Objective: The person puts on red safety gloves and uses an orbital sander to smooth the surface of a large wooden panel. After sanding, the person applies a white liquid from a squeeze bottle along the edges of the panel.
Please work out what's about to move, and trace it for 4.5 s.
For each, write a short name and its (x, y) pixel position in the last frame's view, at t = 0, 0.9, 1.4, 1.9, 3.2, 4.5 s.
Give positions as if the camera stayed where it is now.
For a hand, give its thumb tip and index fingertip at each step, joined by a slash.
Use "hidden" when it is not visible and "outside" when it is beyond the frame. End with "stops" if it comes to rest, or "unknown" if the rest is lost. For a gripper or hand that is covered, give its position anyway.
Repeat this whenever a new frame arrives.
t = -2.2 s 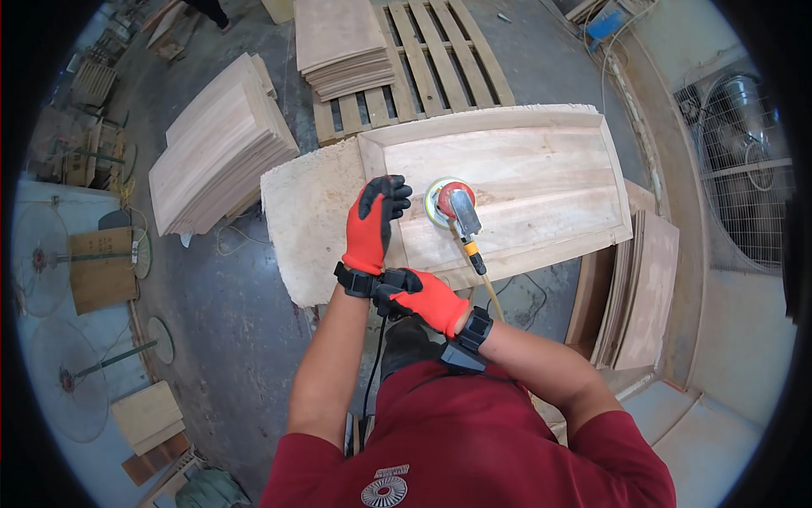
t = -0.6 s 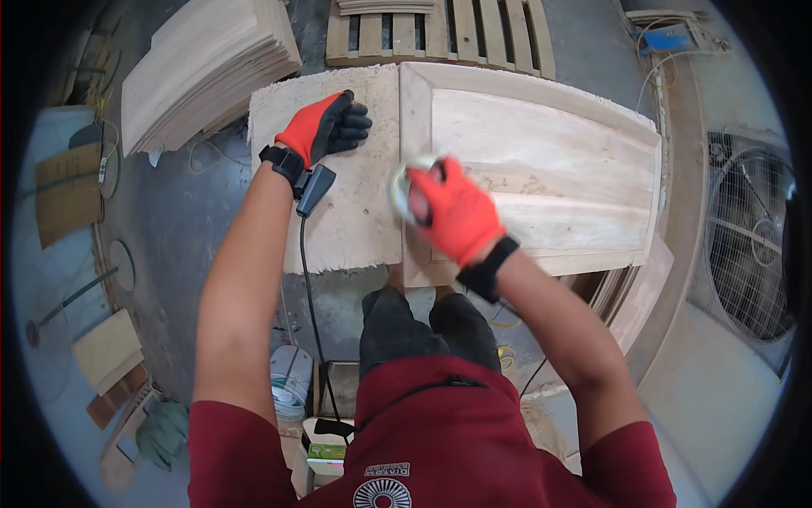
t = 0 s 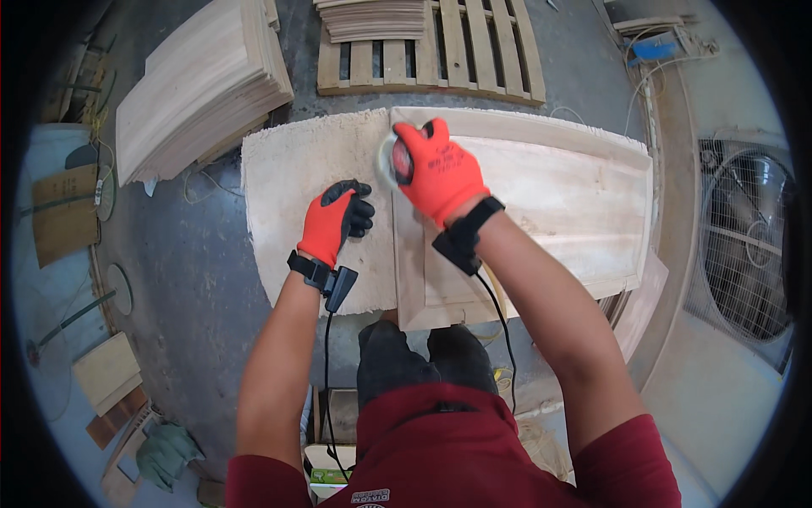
red pneumatic orbital sander: (402, 160) (503, 138) (625, 156) (632, 159) (649, 172) (648, 254)
left hand: (349, 187)/(364, 190) (390, 231)/(371, 174) (377, 214)/(339, 172) (366, 227)/(332, 176) (345, 229)/(319, 179) (324, 212)/(308, 164)
right hand: (406, 177)/(400, 135) (502, 145)/(505, 114) (619, 162)/(632, 142) (622, 164)/(634, 143) (646, 182)/(657, 165) (638, 261)/(655, 244)

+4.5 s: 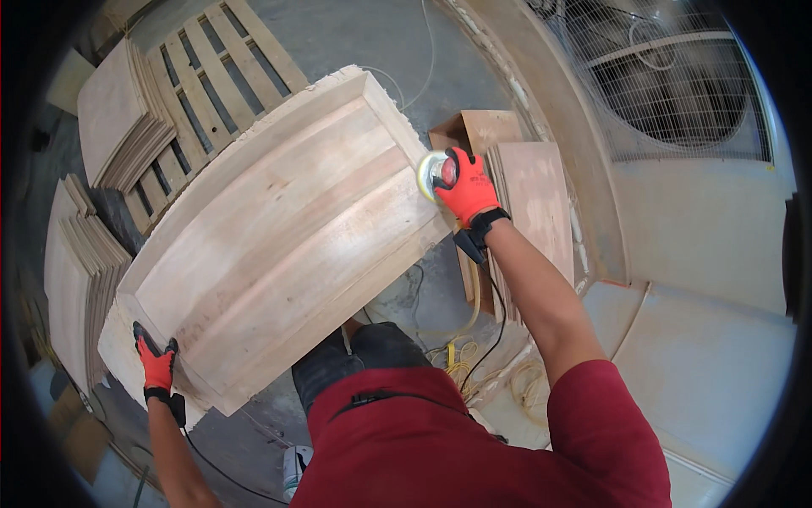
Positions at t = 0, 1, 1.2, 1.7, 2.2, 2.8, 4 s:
red pneumatic orbital sander: (443, 174) (469, 207) (473, 220) (459, 216) (444, 180) (381, 100) (243, 188)
right hand: (435, 192)/(447, 154) (460, 221)/(478, 191) (467, 233)/(485, 200) (454, 231)/(470, 195) (435, 196)/(447, 159) (377, 114)/(384, 77) (251, 201)/(233, 168)

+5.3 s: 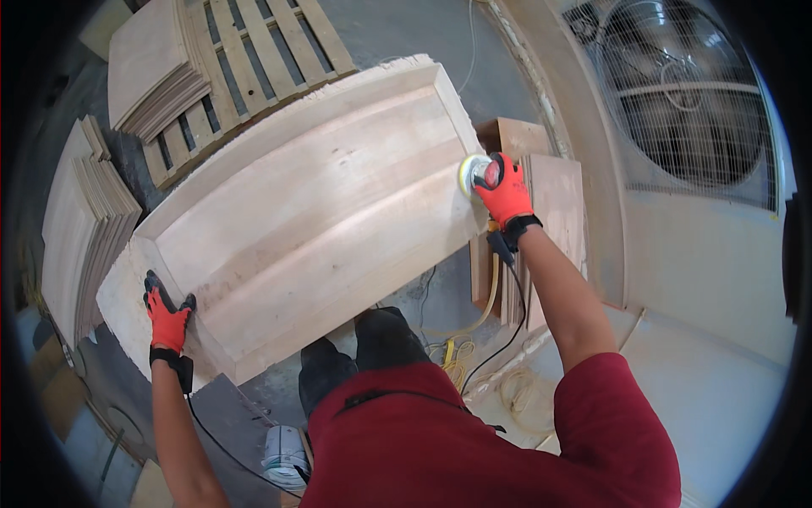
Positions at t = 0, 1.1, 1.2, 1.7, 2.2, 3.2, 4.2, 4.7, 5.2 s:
red pneumatic orbital sander: (483, 174) (295, 330) (318, 319) (324, 323) (265, 349) (246, 368) (476, 208) (299, 290) (294, 232)
left hand: (185, 310)/(153, 284) (198, 288)/(158, 255) (198, 288)/(159, 255) (199, 288)/(158, 254) (202, 286)/(162, 255) (204, 284)/(163, 253) (188, 297)/(154, 264) (195, 296)/(157, 266) (185, 344)/(147, 309)
right hand: (476, 186)/(497, 155) (304, 350)/(287, 316) (324, 339)/(312, 303) (332, 339)/(324, 303) (281, 367)/(256, 343) (260, 385)/(233, 366) (469, 218)/(491, 186) (304, 305)/(293, 273) (297, 245)/(299, 201)

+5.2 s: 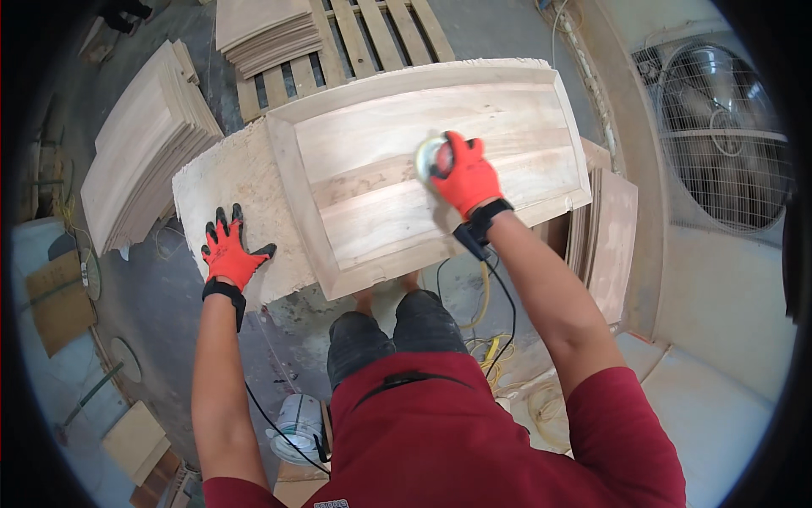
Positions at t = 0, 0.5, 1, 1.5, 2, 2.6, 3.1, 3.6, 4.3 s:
red pneumatic orbital sander: (439, 160) (449, 154) (375, 186) (371, 179) (308, 246) (318, 222) (306, 216) (288, 113) (470, 69)
left hand: (268, 254)/(234, 207) (274, 257)/(241, 206) (273, 259)/(243, 218) (272, 258)/(245, 209) (274, 255)/(246, 208) (274, 254)/(246, 206) (274, 259)/(246, 212) (274, 258)/(245, 211) (310, 252)/(270, 204)
right hand: (439, 172)/(451, 135) (438, 169)/(451, 132) (382, 204)/(378, 163) (373, 192)/(366, 153) (323, 258)/(300, 238) (330, 239)/(308, 216) (314, 227)/(294, 206) (293, 126)/(288, 91) (469, 80)/(477, 51)

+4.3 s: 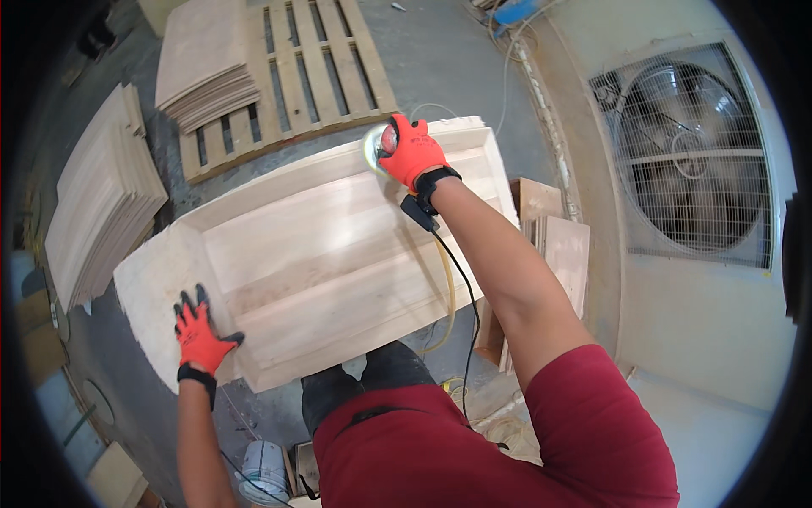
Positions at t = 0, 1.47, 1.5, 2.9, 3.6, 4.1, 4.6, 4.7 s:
red pneumatic orbital sander: (386, 145) (328, 344) (317, 346) (343, 280) (327, 288) (353, 267) (317, 284) (308, 286)
left hand: (238, 344)/(199, 298) (222, 311)/(205, 281) (221, 311)/(206, 281) (221, 315)/(208, 285) stops
right hand: (384, 159)/(396, 121) (330, 363)/(322, 328) (322, 364)/(311, 331) (351, 292)/(343, 257) (341, 301)/(324, 267) (355, 281)/(343, 245) (327, 296)/(305, 266) (324, 298)/(301, 266)

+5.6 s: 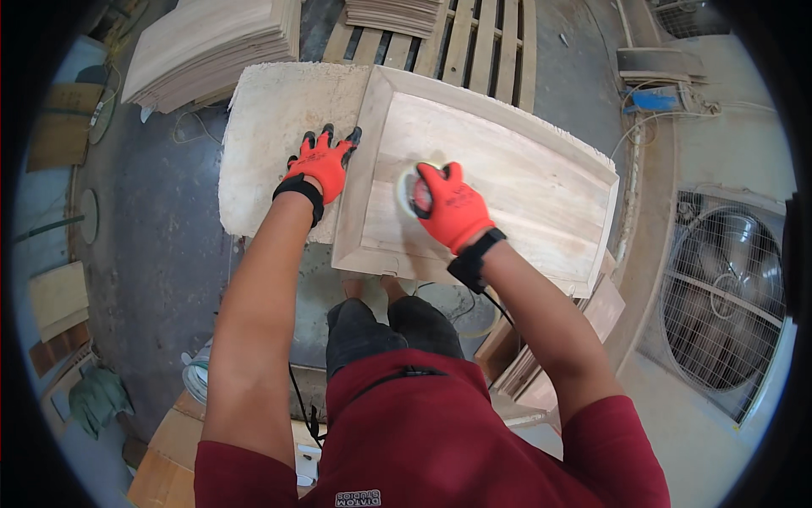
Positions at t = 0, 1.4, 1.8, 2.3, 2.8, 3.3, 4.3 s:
red pneumatic orbital sander: (420, 190) (423, 260) (545, 277) (598, 244) (593, 165) (460, 92) (529, 137)
left hand: (335, 169)/(348, 144) (335, 181)/(332, 132) (320, 181)/(323, 131) (310, 194)/(311, 142) (320, 203)/(313, 153) (351, 200)/(341, 148) (312, 198)/(302, 157)
right hand: (425, 206)/(420, 170) (413, 284)/(428, 247) (535, 284)/(561, 269) (593, 245)/(614, 244) (586, 168)/(604, 161) (454, 99)/(474, 78) (528, 133)/(541, 129)

